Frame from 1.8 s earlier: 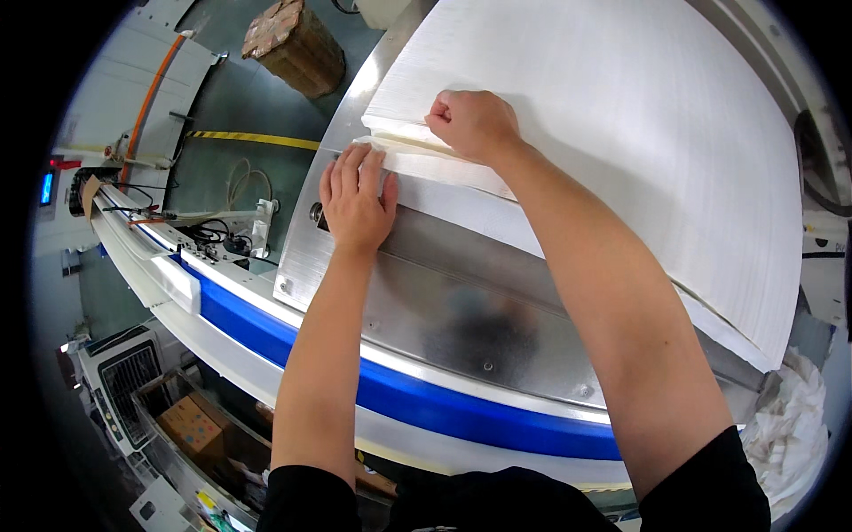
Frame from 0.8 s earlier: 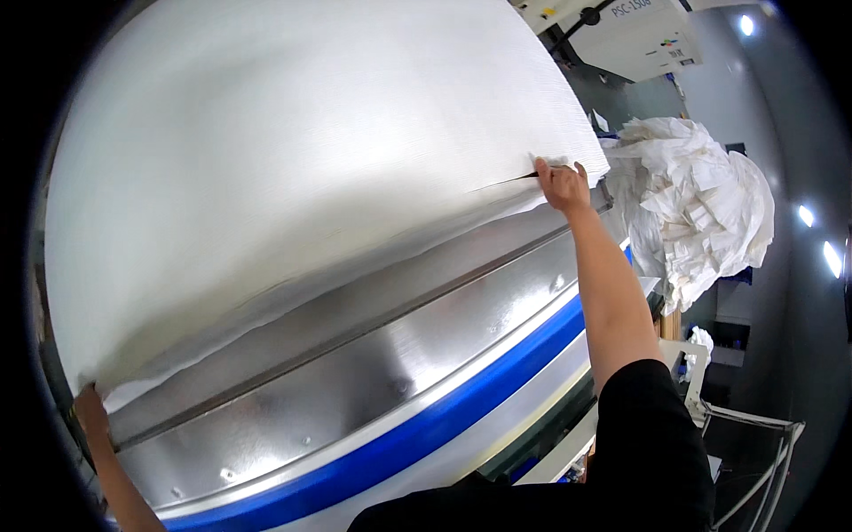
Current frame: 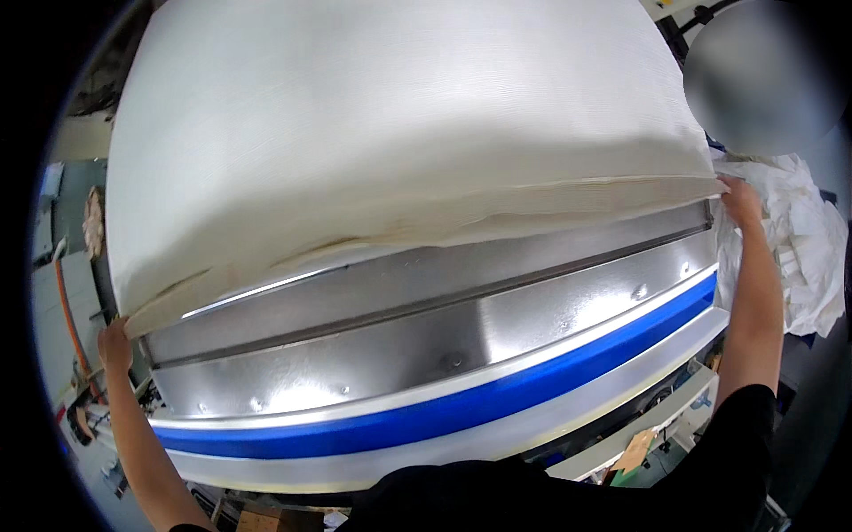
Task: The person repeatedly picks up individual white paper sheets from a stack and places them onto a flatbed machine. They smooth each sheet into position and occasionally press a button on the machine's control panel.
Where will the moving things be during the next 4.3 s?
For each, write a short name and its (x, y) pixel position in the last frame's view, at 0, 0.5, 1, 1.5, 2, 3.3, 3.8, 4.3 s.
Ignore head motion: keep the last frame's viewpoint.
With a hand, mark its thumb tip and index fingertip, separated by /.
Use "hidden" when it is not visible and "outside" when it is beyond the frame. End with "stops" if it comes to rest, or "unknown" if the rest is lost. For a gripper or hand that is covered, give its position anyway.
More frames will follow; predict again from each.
long bundle of folded white paper sheets: (433, 219) (436, 408) (396, 450) (460, 430) hidden hidden hidden hidden
left hand: (115, 336)/(119, 322) (157, 433)/(161, 422) (199, 449)/(199, 449) (189, 444)/(176, 429) (237, 458)/(234, 450) (238, 437)/(244, 438) (237, 431)/(237, 430) (230, 430)/(232, 433)
right hand: (727, 194)/(719, 179) (734, 286)/(729, 274) (707, 318)/(711, 318) (668, 342)/(662, 324) (608, 359)/(615, 360) (620, 329)/(621, 334) stops

